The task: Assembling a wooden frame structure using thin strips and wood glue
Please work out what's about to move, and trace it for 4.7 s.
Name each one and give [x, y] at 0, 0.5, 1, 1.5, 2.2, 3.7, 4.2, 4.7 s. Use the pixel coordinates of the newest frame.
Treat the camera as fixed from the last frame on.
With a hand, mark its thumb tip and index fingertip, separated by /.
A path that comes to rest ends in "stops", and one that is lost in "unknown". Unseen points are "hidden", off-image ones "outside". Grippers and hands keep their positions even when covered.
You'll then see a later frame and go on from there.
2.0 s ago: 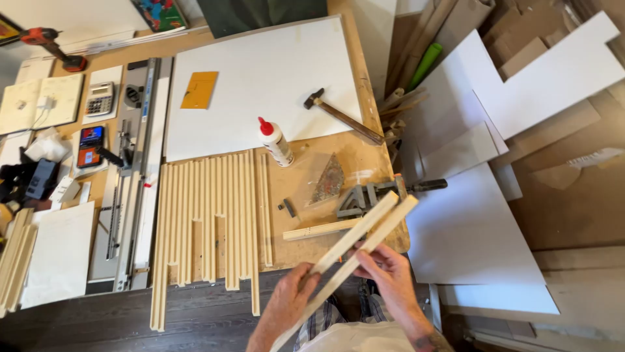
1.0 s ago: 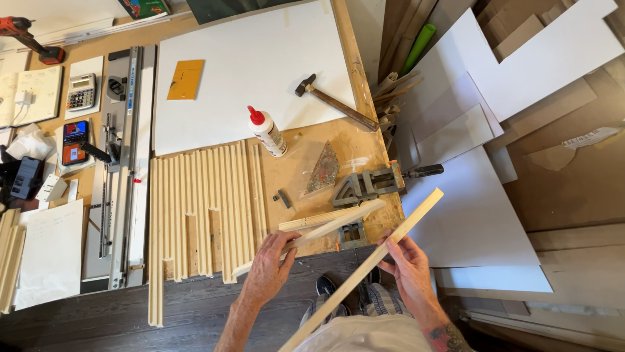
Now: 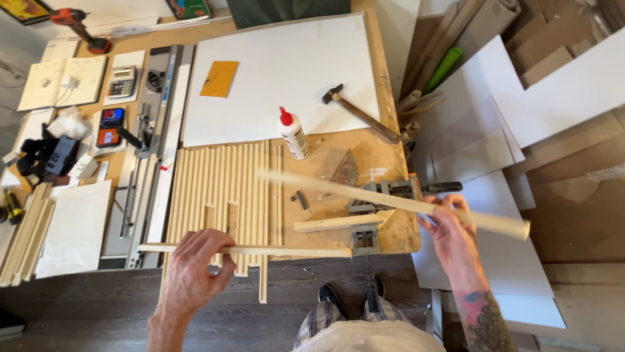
long wooden strip: [389, 200] [337, 213] [316, 227] [316, 239] [300, 245] [264, 279] [284, 294] [274, 297]
shorter wooden strip: [245, 250] [300, 262] [312, 258] [314, 250] [300, 256] [285, 292] [294, 293] [290, 290]
left hand: [230, 250]/[233, 247] [285, 259]/[292, 253] [303, 251]/[306, 256] [310, 249]/[309, 248] [294, 253]/[295, 253] [340, 283]/[344, 241] [340, 277]/[317, 243] [329, 274]/[306, 244]
right hand: [436, 209]/[442, 206] [399, 235]/[390, 229] [399, 238]/[375, 236] [400, 249]/[378, 246] [377, 256]/[366, 254] [365, 265]/[364, 252] [337, 258]/[342, 241] [345, 237]/[347, 228]

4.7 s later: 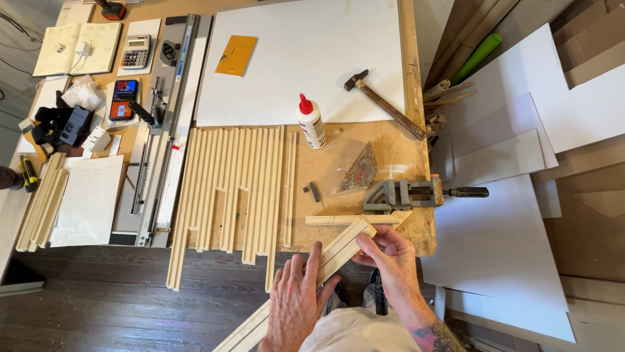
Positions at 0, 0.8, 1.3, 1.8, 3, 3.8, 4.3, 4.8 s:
long wooden strip: [281, 296] [282, 305] [286, 310] [289, 313] [283, 312] [279, 289] [266, 278] [273, 271]
shorter wooden strip: [298, 290] [298, 299] [303, 303] [306, 306] [299, 304] [310, 285] [300, 277] [306, 274]
left hand: [339, 277]/[318, 244] [344, 268]/[347, 243] [346, 278]/[354, 255] [349, 281]/[353, 261] [344, 277]/[347, 251] [363, 266]/[372, 241] [352, 267]/[365, 241] [353, 266]/[374, 247]
right hand: [359, 241]/[362, 231] [353, 237]/[357, 241] [366, 252]/[366, 245] [368, 255]/[368, 250] [360, 246]/[358, 248] [381, 247]/[381, 238] [374, 253]/[372, 241] [379, 258]/[375, 244]

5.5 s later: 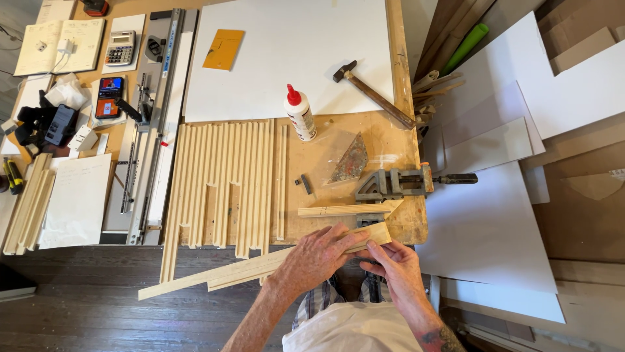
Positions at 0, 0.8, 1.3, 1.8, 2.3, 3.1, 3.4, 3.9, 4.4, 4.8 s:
long wooden strip: [264, 261] [237, 305] [238, 297] [261, 283] [226, 261] [263, 167] [259, 193] [286, 205] [322, 218] [313, 235]
shorter wooden strip: [298, 263] [262, 307] [263, 300] [292, 274] [361, 266] [363, 274] [333, 283] [361, 283] [354, 251] [326, 241]
left hand: [353, 254]/[367, 233] [310, 287]/[315, 260] [310, 282]/[317, 258] [334, 247]/[343, 219] [292, 230]/[308, 208] [318, 270]/[298, 255] [324, 300]/[327, 261] [300, 308]/[300, 315] [288, 349]/[279, 348] [284, 347]/[283, 335]
right hand: [370, 245]/[364, 234] [337, 268]/[341, 248] [340, 270]/[349, 255] [339, 243]/[339, 232] [409, 227]/[412, 219] [407, 223]/[407, 216] [371, 240]/[379, 234] [386, 223]/[380, 224] [383, 182]/[366, 178] [332, 187]/[333, 181]

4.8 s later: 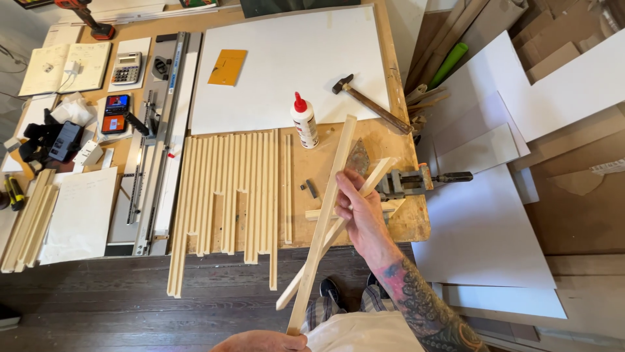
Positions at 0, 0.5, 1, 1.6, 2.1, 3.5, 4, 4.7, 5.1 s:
long wooden strip: [321, 230] [297, 249] [291, 243] [318, 263] [317, 258] [308, 260] stops
shorter wooden strip: [335, 233] [320, 264] [354, 254] [343, 263] [334, 263] [329, 258] [330, 261] [334, 261] [334, 264]
left hand: [297, 344]/[295, 332] [298, 254]/[291, 212] [295, 246]/[298, 219] [355, 248]/[349, 231] [349, 247]/[346, 244] [357, 253]/[336, 247] [354, 255]/[335, 242] [352, 241]/[340, 247] [354, 244]/[341, 250]
right hand: [339, 181]/[339, 176] [327, 210]/[325, 209] [406, 224]/[380, 226] outside/[300, 348] [357, 243]/[365, 229] [379, 218]/[379, 212] [378, 219]/[375, 217] [381, 218]/[378, 215] [382, 217]/[378, 212]

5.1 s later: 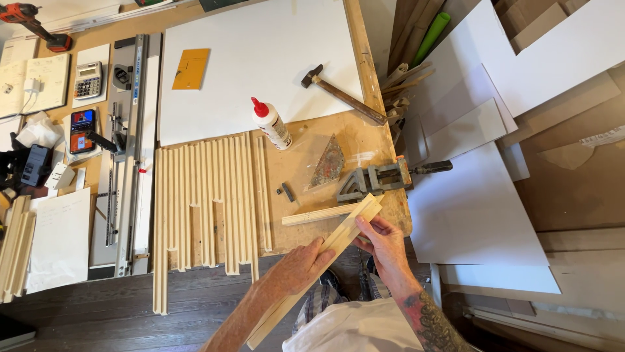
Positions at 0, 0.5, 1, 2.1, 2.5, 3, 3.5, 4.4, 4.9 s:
long wooden strip: [285, 276] [224, 213] [246, 234] [214, 271] [222, 276] [218, 288] [224, 292] [261, 220] [379, 112]
shorter wooden strip: [313, 275] [209, 181] [236, 217] [314, 223] [305, 238] [308, 231] [303, 230] [307, 240] [307, 241]
left hand: [333, 253]/[321, 258] [190, 164]/[204, 170] [181, 198]/[195, 196] [139, 258]/[148, 249] [144, 276]/[147, 273] [138, 293]/[141, 288] [141, 294]/[144, 289] [197, 202]/[200, 197] [373, 31]/[371, 21]
right hand: [359, 222]/[357, 215] [283, 275]/[281, 248] [314, 272]/[303, 252] [373, 254]/[359, 230] [353, 248]/[349, 238] [354, 237]/[354, 235] [353, 244]/[345, 225] [356, 251]/[351, 233] [359, 255]/[352, 242]

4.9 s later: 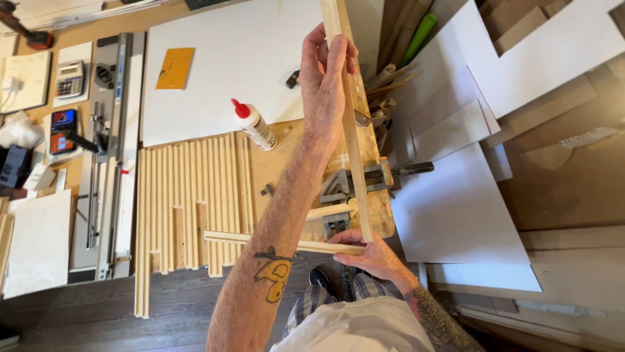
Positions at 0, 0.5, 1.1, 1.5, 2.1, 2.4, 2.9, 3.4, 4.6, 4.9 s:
long wooden strip: [349, 117] [372, 99] [428, 156] [369, 183] [279, 230] [272, 246] [210, 136] [172, 172] [303, 247] [291, 259]
shorter wooden strip: [285, 243] [285, 248] [285, 251] [283, 257] [323, 266] [311, 267] [285, 277] [285, 273] [314, 262] [312, 262]
left hand: [340, 38]/[339, 28] [397, 28]/[398, 3] [448, 162]/[462, 161] [411, 203]/[413, 205] [327, 232]/[328, 234] [317, 243]/[320, 242] [189, 79]/[191, 78] [102, 165]/[94, 154] [318, 238]/[323, 234] [318, 245]/[319, 239]
right hand: [336, 258]/[330, 244] [339, 261]/[332, 249] [334, 264]/[329, 250] [333, 271]/[329, 255] [371, 255]/[373, 252] [362, 252]/[364, 250] [339, 255]/[342, 253] [338, 251]/[340, 250] [344, 209]/[347, 216] [343, 208]/[344, 209]

